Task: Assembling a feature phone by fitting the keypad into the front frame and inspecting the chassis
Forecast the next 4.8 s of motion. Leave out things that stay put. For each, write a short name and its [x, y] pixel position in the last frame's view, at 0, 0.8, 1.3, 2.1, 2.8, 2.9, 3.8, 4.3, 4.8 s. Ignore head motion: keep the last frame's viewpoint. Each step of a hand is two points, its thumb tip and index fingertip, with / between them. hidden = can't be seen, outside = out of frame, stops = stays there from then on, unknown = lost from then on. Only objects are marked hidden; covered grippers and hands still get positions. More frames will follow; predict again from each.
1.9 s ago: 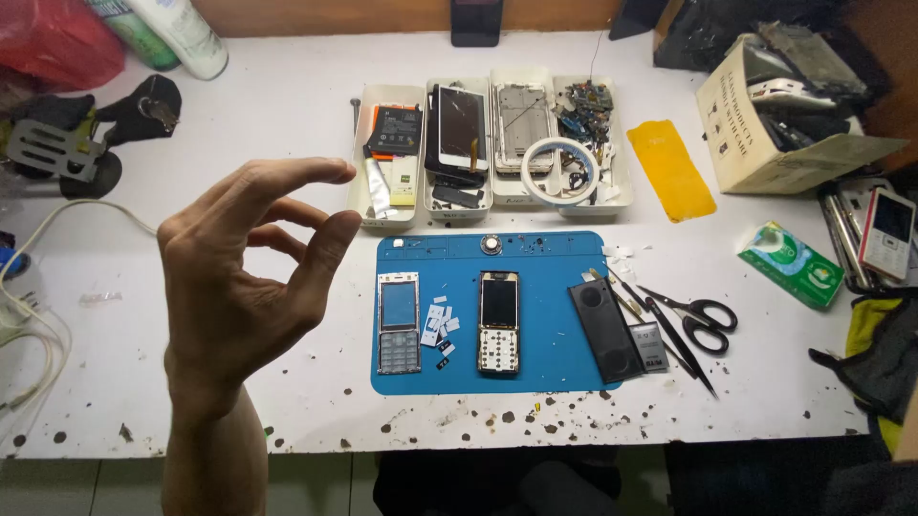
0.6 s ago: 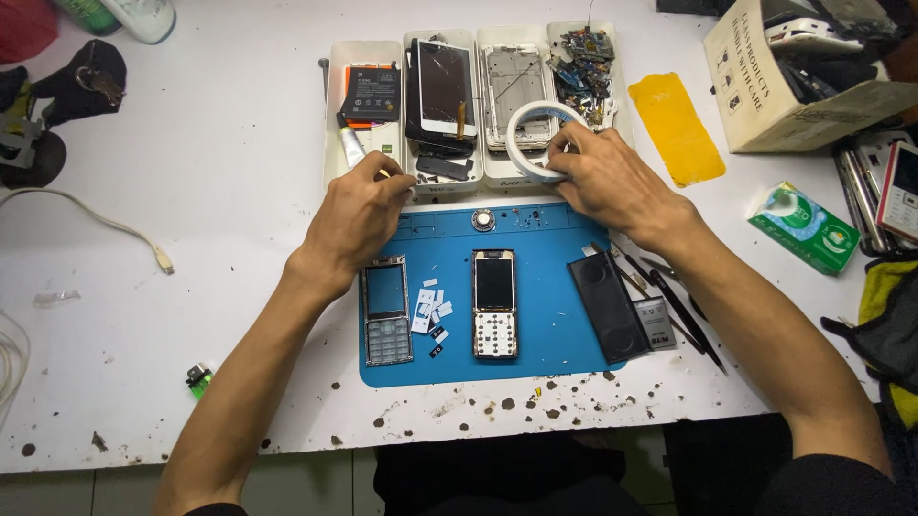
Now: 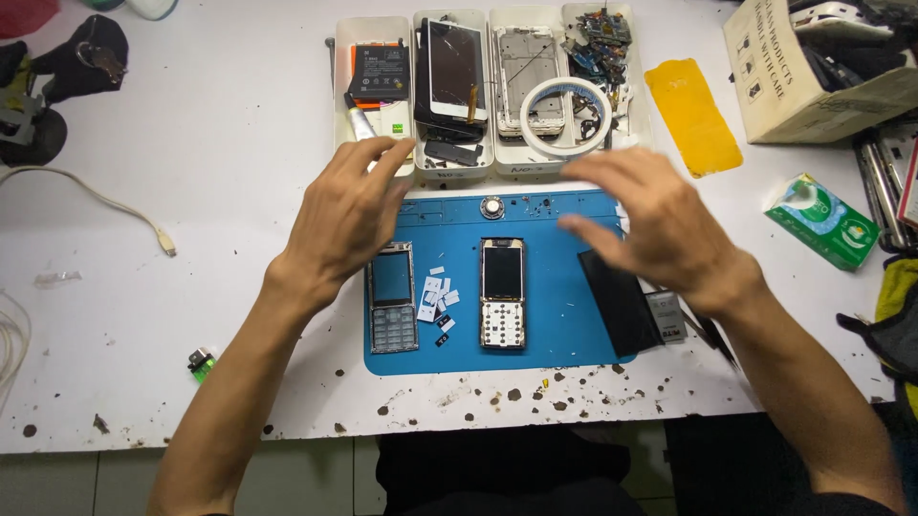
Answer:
phone circuit board with screen and speakers: [502, 294] [504, 283] [499, 282] [500, 273] [494, 267] [497, 268] [507, 279] stops
black plastic phone chassis: [502, 297] [504, 285] [499, 284] [497, 275] [492, 267] [495, 268] [506, 280] stops
left hand: [404, 187]/[414, 156] [474, 262]/[479, 235] [484, 268]/[491, 246] [477, 267]/[483, 244] [474, 259]/[478, 235] [474, 258]/[478, 235] [489, 274]/[499, 251] [488, 269]/[498, 250] [485, 268]/[496, 242]
right hand: [560, 230]/[560, 181] [506, 351]/[516, 213] [501, 361]/[503, 223] [519, 309]/[532, 303] [502, 332]/[502, 305] [512, 308]/[512, 272] [529, 255]/[502, 246] [533, 256]/[509, 247] [536, 254]/[513, 238]

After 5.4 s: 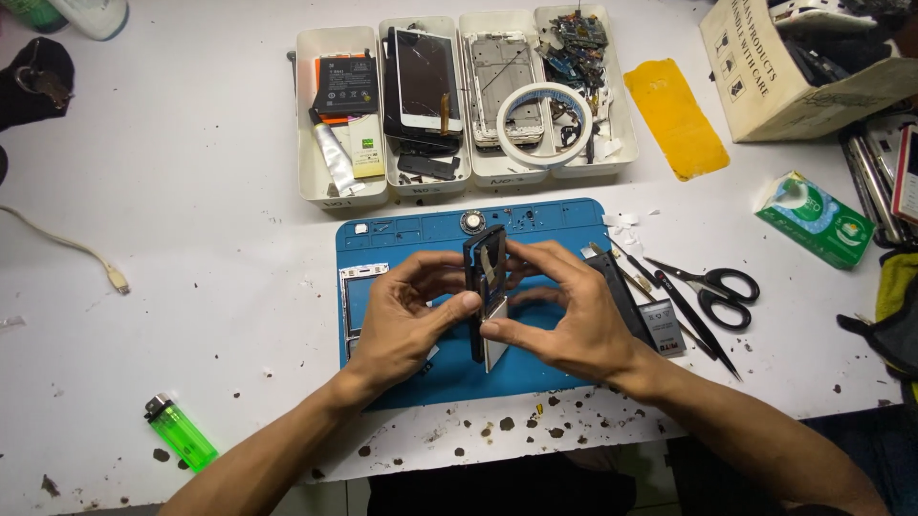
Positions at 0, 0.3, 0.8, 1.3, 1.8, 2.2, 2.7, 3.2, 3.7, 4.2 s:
phone circuit board with screen and speakers: [493, 291] [498, 296] [513, 285] [490, 283] [494, 281] [497, 283] [495, 285] [493, 276] stops
black plastic phone chassis: [476, 294] [478, 294] [498, 281] [491, 276] [493, 272] [493, 275] [493, 278] [490, 273] [497, 259] [471, 251]
left hand: [476, 296]/[470, 257] [483, 299]/[472, 249] [474, 300]/[467, 250] [482, 310]/[479, 255] [482, 314]/[467, 266] [485, 319]/[469, 267] [484, 318]/[464, 264] [480, 322]/[456, 246] [467, 292]/[466, 243] [449, 298]/[475, 245]
right hand: [486, 327]/[503, 241] [484, 323]/[500, 243] [508, 298]/[498, 238] [512, 285]/[493, 247] [508, 317]/[505, 263] [499, 320]/[504, 260] [497, 322]/[509, 254] [504, 323]/[504, 246] [524, 283]/[512, 264] [526, 288]/[511, 262]

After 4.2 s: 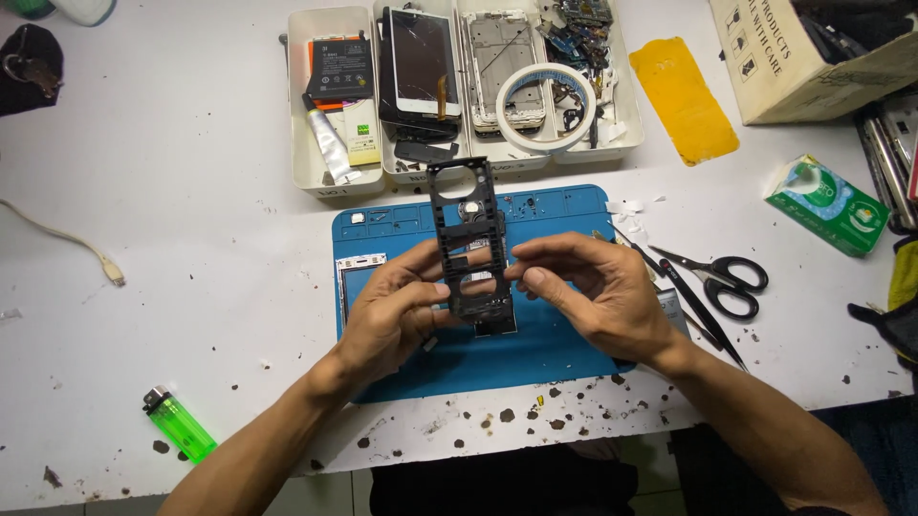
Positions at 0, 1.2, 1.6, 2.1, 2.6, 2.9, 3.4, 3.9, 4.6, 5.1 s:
phone circuit board with screen and speakers: [480, 259] [480, 259] [480, 259] [480, 259] [483, 278] [481, 279] [482, 280] [475, 288] [468, 293] [476, 298]
black plastic phone chassis: [470, 241] [485, 240] [485, 245] [406, 201] [402, 206] [404, 203] [375, 237] [278, 298] [284, 312] [284, 312]
left hand: [447, 289]/[474, 234] [455, 305]/[480, 242] [459, 295]/[483, 248] [392, 237]/[413, 219] [385, 235]/[409, 219] [395, 236]/[411, 206] [350, 266]/[361, 208] [252, 316]/[249, 268] [272, 298]/[268, 250] [420, 292]/[422, 236]
right hand: [527, 279]/[511, 252] [520, 290]/[515, 244] [518, 291]/[514, 244] [514, 299]/[518, 214] [504, 343]/[483, 195] [506, 341]/[487, 194] [505, 345]/[489, 197] [504, 351]/[476, 201] [500, 344]/[478, 208] [494, 289]/[481, 203]

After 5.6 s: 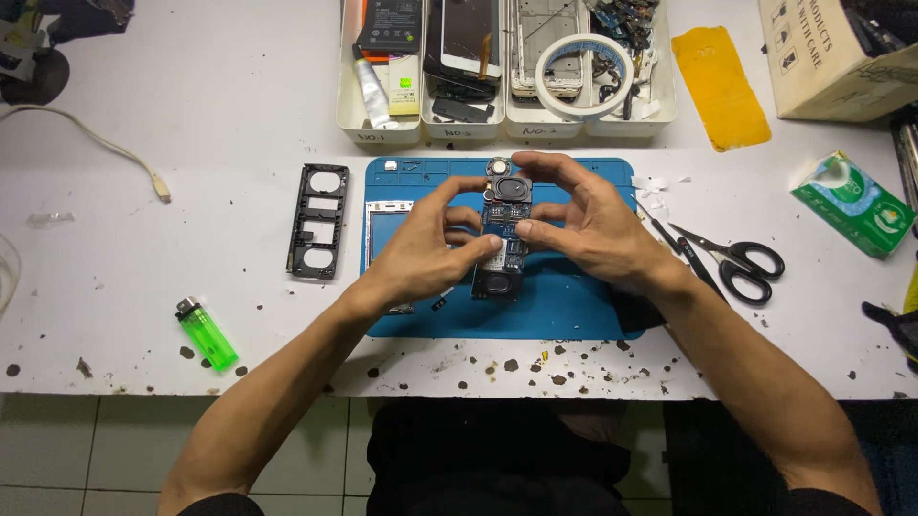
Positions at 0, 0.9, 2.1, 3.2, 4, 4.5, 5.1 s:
phone circuit board with screen and speakers: [503, 236] [301, 208] [313, 212] stops
phone front frame with screen window: [382, 244] [382, 244] [382, 244] [395, 254] [398, 231] [458, 178] [483, 195]
phone keypad: [400, 308] [400, 308] [400, 308] [394, 284] [387, 267] [457, 227] [487, 246]
black phone back cover: [633, 307] [633, 307] [633, 307] [633, 307] [639, 266] [734, 133] [579, 165]
left hand: [493, 242]/[487, 181] [290, 211]/[271, 157] [303, 221]/[298, 190] [408, 281]/[375, 230] [387, 256]/[386, 233] [454, 211]/[447, 188] [478, 230]/[484, 181]
right hand: [519, 231]/[511, 157] [403, 266]/[380, 176] [403, 253]/[391, 197] [591, 162]/[594, 143] [629, 275]/[650, 212] [694, 150]/[719, 110] [571, 225]/[585, 156]

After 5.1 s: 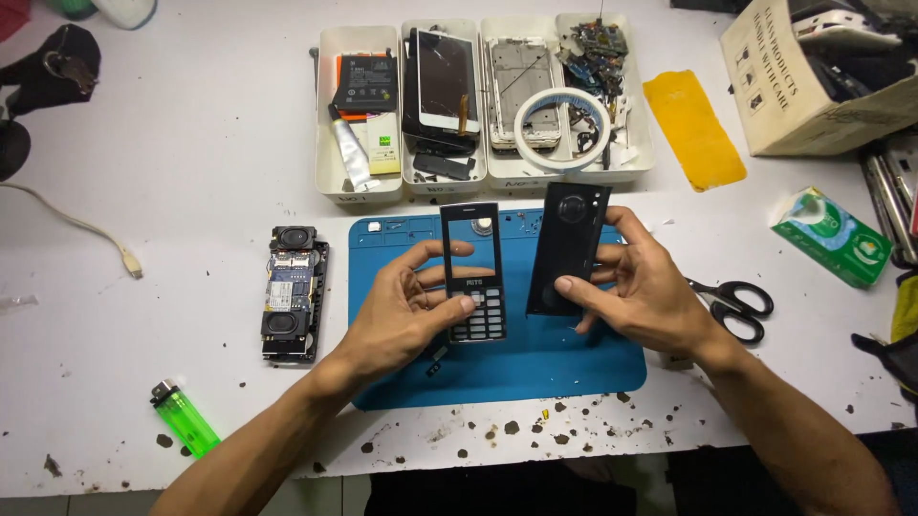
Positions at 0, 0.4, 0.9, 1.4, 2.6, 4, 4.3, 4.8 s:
black phone back cover: [568, 249] [570, 252] [571, 250] [565, 252] [425, 254] [293, 268] [295, 279] [295, 279]
left hand: [470, 304]/[473, 251] [474, 317]/[476, 254] [471, 309]/[473, 261] [476, 308]/[477, 258] [474, 301]/[466, 283] [474, 294]/[473, 256] stops
right hand: [562, 290]/[570, 220] [563, 299]/[572, 219] [562, 298]/[570, 219] [564, 296]/[558, 227] [451, 227]/[450, 213] [300, 312]/[294, 324] [281, 331]/[273, 322] [506, 320]/[493, 303]

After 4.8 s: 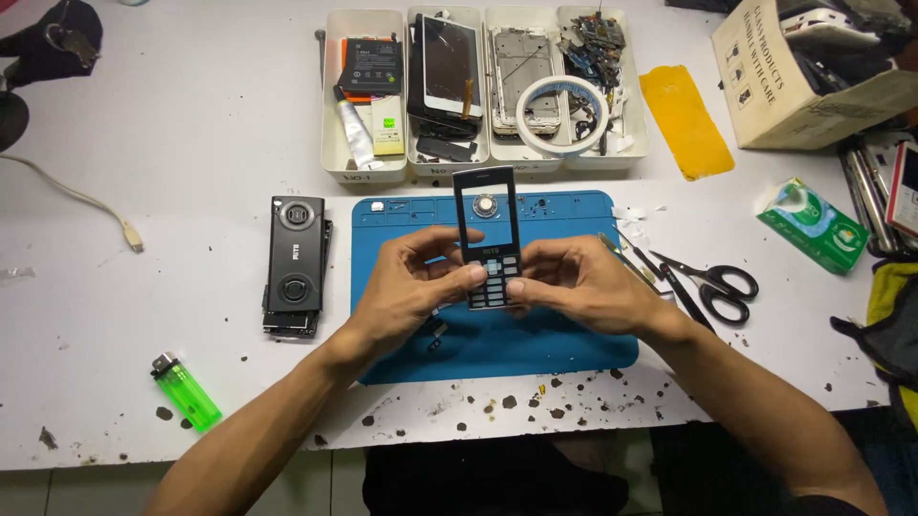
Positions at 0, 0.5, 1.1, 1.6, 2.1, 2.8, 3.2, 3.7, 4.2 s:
phone front frame with screen window: [489, 239] [505, 236] [503, 237] [507, 235] [506, 243] [503, 237] [504, 241] [505, 241] [495, 245]
left hand: [477, 273]/[475, 235] [482, 282]/[485, 252] [487, 282]/[491, 264] stops
right hand: [510, 292]/[497, 276] [517, 286]/[507, 269] [528, 281]/[519, 270] [523, 283]/[518, 267] [524, 286]/[521, 273] [527, 274]/[516, 266] [522, 282]/[523, 270] [520, 283]/[517, 267] [516, 287]/[510, 266]

